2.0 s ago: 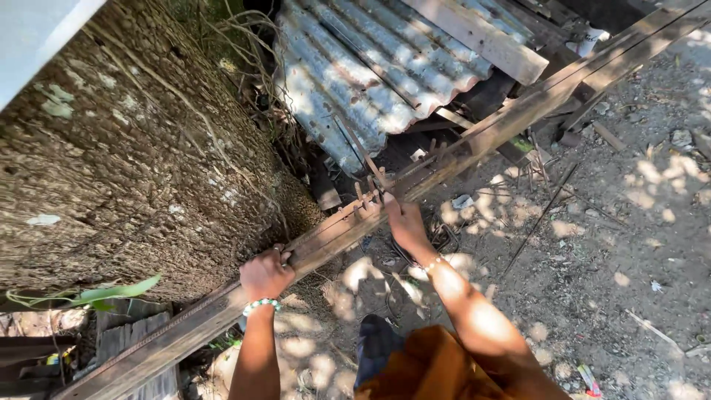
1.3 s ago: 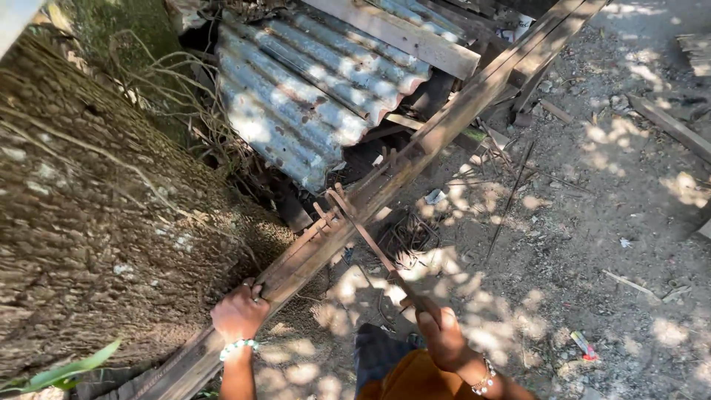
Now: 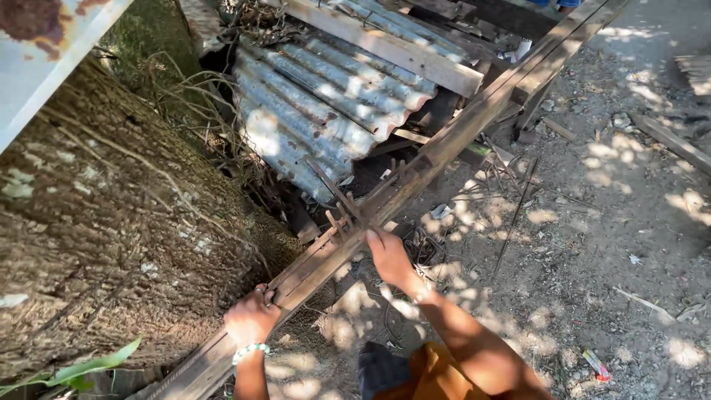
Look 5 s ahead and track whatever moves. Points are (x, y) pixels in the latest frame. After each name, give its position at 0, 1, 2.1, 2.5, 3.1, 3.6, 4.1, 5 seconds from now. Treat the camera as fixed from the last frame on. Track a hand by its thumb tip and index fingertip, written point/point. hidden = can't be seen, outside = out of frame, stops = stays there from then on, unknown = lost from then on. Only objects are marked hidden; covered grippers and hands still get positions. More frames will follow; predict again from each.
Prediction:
rusty metal hacksaw: (342, 200) (340, 200) (341, 203) (386, 255) (352, 214) (352, 213) (371, 232) (370, 235)
left hand: (278, 286)/(263, 301) (268, 289)/(267, 305) (273, 292)/(265, 300) (264, 294)/(264, 311) (270, 294)/(262, 307) (268, 292)/(261, 303) (273, 292)/(258, 308) (269, 304)/(256, 318)
right hand: (374, 233)/(362, 240) (367, 227)/(359, 239) (371, 233)/(365, 246) (431, 305)/(417, 310) (388, 254)/(377, 263) (387, 261)/(375, 269) (409, 283)/(399, 287) (408, 281)/(396, 286)

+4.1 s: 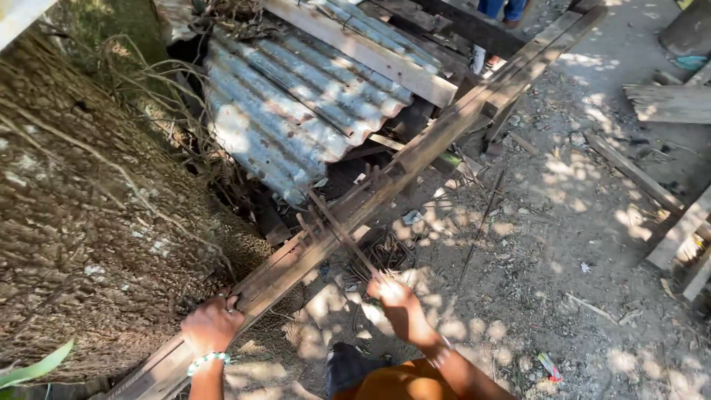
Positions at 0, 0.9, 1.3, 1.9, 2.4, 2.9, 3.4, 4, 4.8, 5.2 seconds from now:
rusty metal hacksaw: (344, 237) (343, 240) (317, 217) (357, 256) (311, 205) (366, 271) (305, 200) (352, 258) (354, 263) (325, 227)
right hand: (381, 290)/(370, 293) (380, 288)/(368, 292) (346, 254)/(338, 265) (393, 310)/(387, 305) (336, 245)/(331, 254) (407, 324)/(393, 331) (335, 230)/(324, 243) (390, 309)/(379, 318) (392, 314)/(378, 319) (357, 271)/(348, 280)

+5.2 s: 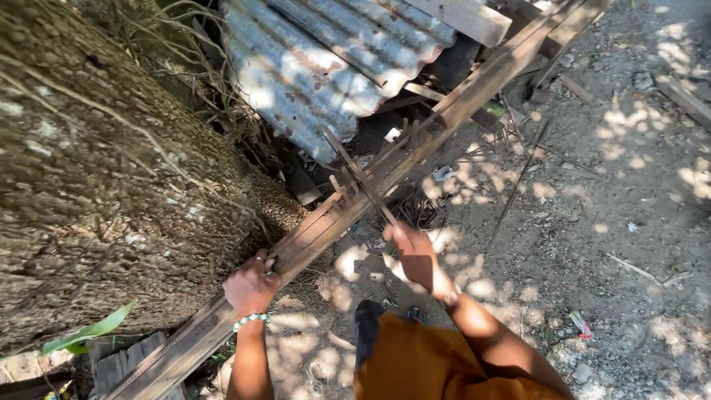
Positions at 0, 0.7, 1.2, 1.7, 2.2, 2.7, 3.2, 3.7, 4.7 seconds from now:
rusty metal hacksaw: (362, 183) (397, 223) (345, 157) (388, 212) (343, 159) (383, 210) (341, 158) (374, 197) (363, 187)
left hand: (273, 260)/(264, 256) (270, 268)/(264, 273) (265, 272)/(261, 271) (272, 266)/(265, 265) (272, 261)/(265, 267) (274, 260)/(262, 269) (270, 264)/(264, 260) stops
right hand: (397, 230)/(386, 239) (445, 285)/(434, 287) (372, 194)/(358, 206) (431, 274)/(420, 280) (374, 202)/(362, 212) (424, 270)/(412, 279) (377, 206)/(363, 218) (408, 242)/(396, 251) (400, 243)/(389, 248)

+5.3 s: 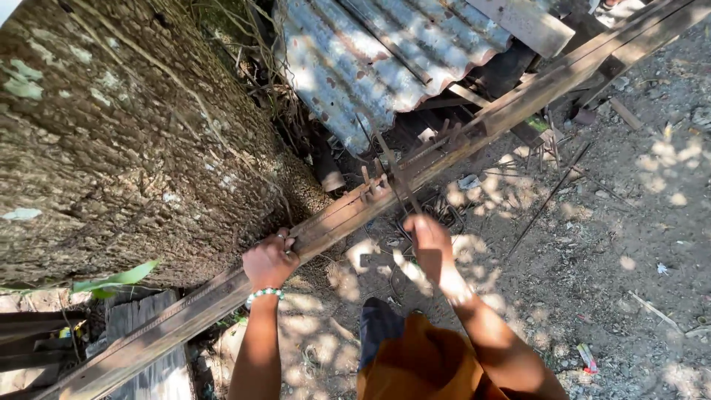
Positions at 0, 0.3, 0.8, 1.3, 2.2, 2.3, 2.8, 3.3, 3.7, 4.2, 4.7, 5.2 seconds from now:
rusty metal hacksaw: (390, 167) (385, 165) (423, 225) (385, 146) (379, 156) (376, 143) (417, 216) (383, 155) (398, 178) (410, 199) (391, 165) (424, 226)
left hand: (287, 243)/(289, 244) (285, 246)/(287, 245) (288, 243)/(289, 233) (291, 248)/(286, 234) (288, 241)/(287, 240) (284, 243)/(287, 245) (296, 236)/(284, 244) (292, 238)/(284, 231) (290, 236)/(286, 230) (300, 237)/(284, 239) (287, 238)/(286, 239) (295, 237)/(287, 234)
right hand: (420, 221)/(407, 233) (404, 216)/(398, 222) (456, 296)/(443, 299) (409, 200)/(392, 208) (406, 210)/(395, 220) (394, 191)/(387, 202) (445, 284)/(435, 283) (410, 209)/(399, 219) (427, 228)/(415, 239) (443, 258)/(428, 267) (417, 214)/(407, 225) (452, 292)/(438, 297)

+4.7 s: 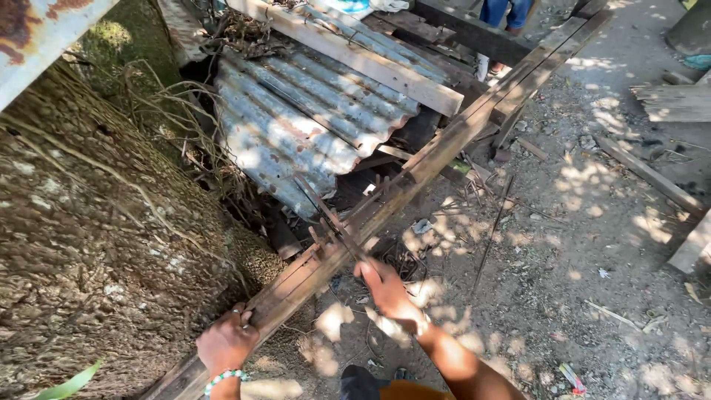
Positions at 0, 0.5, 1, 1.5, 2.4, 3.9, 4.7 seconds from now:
rusty metal hacksaw: (333, 224) (374, 276) (320, 209) (367, 272) (362, 264) (350, 244) (332, 231)
right hand: (365, 266)/(358, 278) (413, 336)/(402, 344) (353, 252)/(347, 263) (405, 329)/(395, 339) (400, 321)/(390, 326) (385, 296)/(374, 308) (367, 281)/(372, 295)

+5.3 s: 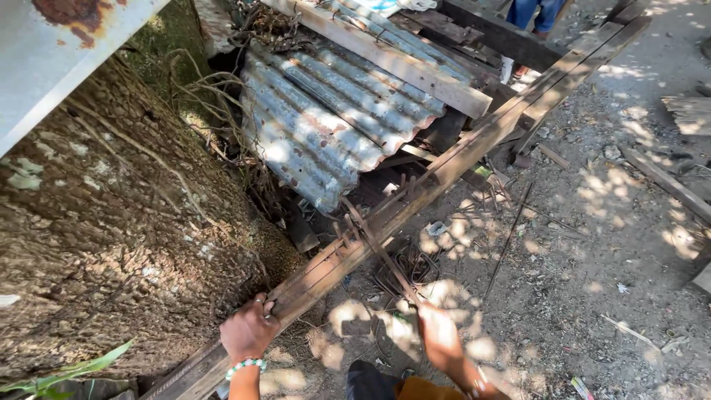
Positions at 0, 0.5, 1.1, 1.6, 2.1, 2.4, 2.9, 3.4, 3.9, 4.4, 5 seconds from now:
rusty metal hacksaw: (381, 252) (356, 219) (385, 262) (361, 215) (403, 293) (351, 212) (379, 246) (374, 243) (366, 239) (388, 254) (375, 242)
left hand: (273, 305)/(263, 297) (274, 300)/(263, 314) (277, 301)/(263, 301) unknown
right hand: (421, 313)/(418, 323) (388, 263)/(384, 276) (422, 316)/(421, 334) (380, 250)/(386, 270) (435, 338)/(440, 357) (382, 252)/(388, 276) (416, 296)/(424, 317) (404, 287)/(415, 302) (400, 297)/(397, 298) (428, 312)/(429, 338) (422, 311)/(409, 316)

